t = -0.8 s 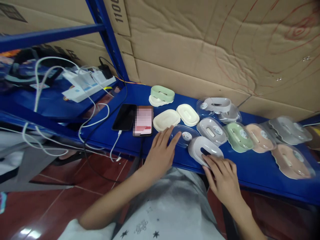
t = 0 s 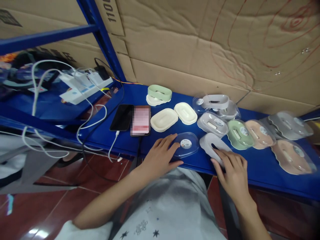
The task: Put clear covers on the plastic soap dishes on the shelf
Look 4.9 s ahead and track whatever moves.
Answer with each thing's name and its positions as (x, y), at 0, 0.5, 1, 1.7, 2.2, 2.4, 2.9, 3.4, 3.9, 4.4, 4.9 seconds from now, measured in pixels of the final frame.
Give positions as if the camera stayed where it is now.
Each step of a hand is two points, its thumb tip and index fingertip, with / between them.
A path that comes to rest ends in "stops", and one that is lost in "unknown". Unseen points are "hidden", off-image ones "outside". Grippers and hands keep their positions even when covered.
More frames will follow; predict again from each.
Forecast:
clear plastic cover with sticker: (185, 144) (167, 110) (168, 106) (168, 106) (168, 106) (168, 106) (175, 107) (202, 138) (200, 138) (192, 120) (183, 103)
lavender slotted soap dish: (215, 147) (200, 141) (214, 144) (214, 142) (198, 144) (197, 144) (197, 139) (201, 141) (199, 140) (192, 122) (183, 105)
cream soap dish tray: (186, 113) (186, 113) (186, 113) (195, 139) (194, 153) hidden hidden hidden hidden hidden hidden
left hand: (179, 160)/(179, 148) (169, 121)/(166, 115) (190, 137)/(196, 133) (196, 156)/(203, 156) (192, 156)/(198, 141) (186, 148)/(192, 135) (178, 115)/(177, 104) (196, 149)/(207, 135) (192, 149)/(204, 134) (184, 125)/(193, 116) (177, 135)/(177, 125)
right hand: (213, 159)/(214, 150) (198, 151)/(199, 146) (212, 150)/(214, 146) (211, 153)/(214, 150) (194, 159)/(195, 148) (196, 160)/(191, 149) (202, 155)/(208, 137) (206, 155)/(210, 136) (205, 154)/(209, 137) (205, 153)/(210, 135) (209, 129)/(205, 120)

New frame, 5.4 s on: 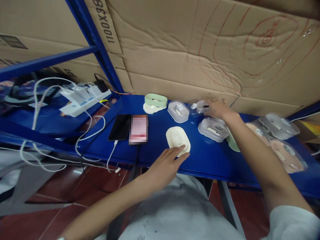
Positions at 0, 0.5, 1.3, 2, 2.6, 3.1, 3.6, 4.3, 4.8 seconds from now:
cream soap dish tray: (178, 140) (184, 148) hidden hidden hidden hidden hidden hidden hidden
lavender slotted soap dish: (206, 106) (200, 137) (181, 143) (177, 144) (179, 145) (179, 146) (177, 147) (183, 154) (181, 154)
clear plastic cover with sticker: (195, 108) (195, 108) (195, 108) (195, 108) (195, 108) (197, 102) (216, 156) (184, 152) (182, 152)
left hand: (173, 161)/(188, 154) (183, 165)/(193, 161) (176, 155)/(179, 147) (175, 155)/(176, 146) (175, 156)/(177, 148) (177, 157)/(176, 149) (176, 159)/(173, 154) (179, 167)/(174, 138) (178, 166)/(176, 140)
right hand: (201, 108)/(205, 105) (203, 149)/(202, 142) (192, 143)/(184, 136) (185, 158)/(176, 147) (192, 134)/(187, 129) (202, 105)/(200, 106) (234, 156)/(232, 147) (196, 167)/(189, 153) (190, 167)/(183, 153)

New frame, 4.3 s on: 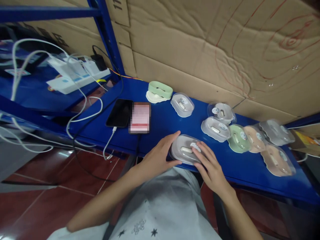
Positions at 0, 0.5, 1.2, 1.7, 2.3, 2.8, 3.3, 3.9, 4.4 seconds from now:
clear plastic cover with sticker: (182, 103) (182, 103) (182, 103) (182, 103) (186, 106) (187, 106) stops
lavender slotted soap dish: (182, 105) (182, 105) (182, 105) (182, 105) (186, 108) (187, 108) stops
lavender slotted soap dish: (187, 149) (185, 149) (184, 147) (200, 99) (203, 105) stops
clear plastic cover with sticker: (188, 147) (186, 147) (185, 145) (201, 97) (203, 103) stops
green slotted soap dish: (161, 89) (161, 89) (161, 89) (161, 89) (161, 89) (167, 90) (184, 145) (180, 141) (180, 142)
cream soap dish tray: (155, 97) (155, 97) (155, 97) (159, 98) (166, 104) (179, 145) (181, 157) hidden hidden
clear plastic cover with sticker: (218, 111) (218, 111) (218, 111) (218, 111) (218, 111) (218, 111) (218, 111) (223, 110) (227, 105)
left hand: (180, 161)/(179, 132) (179, 160)/(181, 134) (178, 158)/(180, 134) (158, 103)/(158, 96) (160, 109)/(161, 109) (169, 155)/(171, 154) (172, 156)/(176, 142) (171, 152)/(176, 145) (169, 153)/(175, 146)
right hand: (197, 163)/(194, 149) (191, 162)/(187, 148) (188, 162)/(186, 148) (200, 103)/(203, 93) (185, 112)/(181, 107) (168, 97)/(168, 96) (194, 157)/(188, 150) (220, 117)/(221, 112) (219, 110)/(226, 102)

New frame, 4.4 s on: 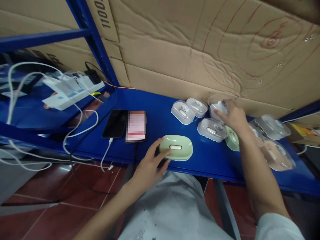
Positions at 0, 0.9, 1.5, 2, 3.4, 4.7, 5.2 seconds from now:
green slotted soap dish: (176, 147) (178, 154) (169, 120) stops
clear plastic cover with sticker: (220, 105) (179, 152) (170, 118) stops
lavender slotted soap dish: (218, 113) (218, 113) (218, 113) (218, 113) (178, 154) (189, 146) (189, 147)
cream soap dish tray: hidden hidden hidden hidden (213, 114) (190, 156) hidden
left hand: (167, 159)/(172, 151) (170, 165)/(169, 144) (165, 160)/(169, 147) (169, 161)/(173, 153) (174, 167)/(180, 160) (183, 157)/(187, 148) (182, 158)/(187, 152)
right hand: (213, 111)/(219, 102) (184, 169)/(176, 155) (196, 119)/(189, 112) (217, 109)/(222, 104) (210, 113)/(217, 116) (196, 160)/(194, 150) (214, 143)/(211, 133)

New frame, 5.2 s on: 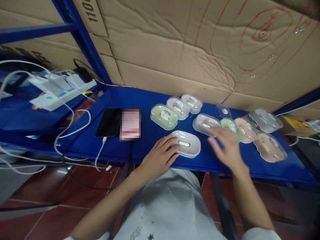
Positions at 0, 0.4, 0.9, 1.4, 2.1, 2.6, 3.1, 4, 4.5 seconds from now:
clear plastic cover with sticker: (178, 106) (178, 106) (178, 106) (178, 106) (178, 106) (178, 106) (169, 100) (145, 94) (145, 94)
lavender slotted soap dish: (178, 108) (178, 108) (178, 108) (178, 108) (178, 108) (178, 108) (178, 108) (172, 101) (179, 94)
clear plastic cover with sticker: (192, 102) (192, 102) (192, 102) (192, 102) (192, 102) (192, 101) (194, 103) (217, 108) (217, 108)
clear plastic cover with sticker: (223, 112) (223, 109) (184, 144) (181, 145) (181, 143) (179, 142) stops
left hand: (177, 154)/(182, 148) (176, 155)/(178, 152) (176, 156)/(176, 137) (175, 156)/(176, 135) (175, 155)/(174, 136) (170, 123)/(178, 116) (162, 104)/(169, 101) (169, 108)/(168, 105) (174, 96)/(175, 95)
right hand: (208, 138)/(205, 129) (210, 101)/(218, 104) (193, 158)/(189, 138) (181, 159)/(175, 145) (187, 154)/(183, 134) (198, 110)/(194, 103) (198, 107)/(195, 100) (191, 108)/(188, 102) (176, 116)/(172, 109)

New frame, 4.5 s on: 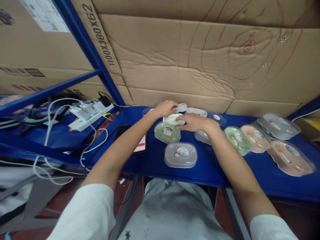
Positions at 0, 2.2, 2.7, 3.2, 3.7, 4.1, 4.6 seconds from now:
lavender slotted soap dish: (177, 109) (171, 111) stops
cream soap dish tray: hidden (171, 135) (175, 121) (170, 121) (168, 127) stops
lavender slotted soap dish: (181, 155) (181, 155) (181, 155) (181, 155) (181, 155) (181, 155) (176, 142)
clear plastic cover with sticker: (182, 153) (182, 153) (182, 153) (182, 153) (182, 149) (170, 119) (169, 118)
lavender slotted soap dish: (204, 136) (205, 130) (196, 117) (191, 115) (191, 118) (188, 123) (188, 123)
clear plastic cover with sticker: (205, 134) (213, 126) hidden hidden hidden (208, 127) (208, 127)
left hand: (176, 110)/(177, 108) (166, 144)/(173, 137) (171, 129)/(175, 124) (167, 125)/(170, 120) (173, 163)/(182, 150) (170, 128)/(173, 118) (169, 123)/(171, 122)
right hand: (177, 129)/(174, 122) (207, 139)/(200, 129) (198, 124)/(194, 117) (193, 123)/(189, 118) (196, 124)/(191, 121) (186, 135)/(188, 133) (176, 149)/(173, 145)

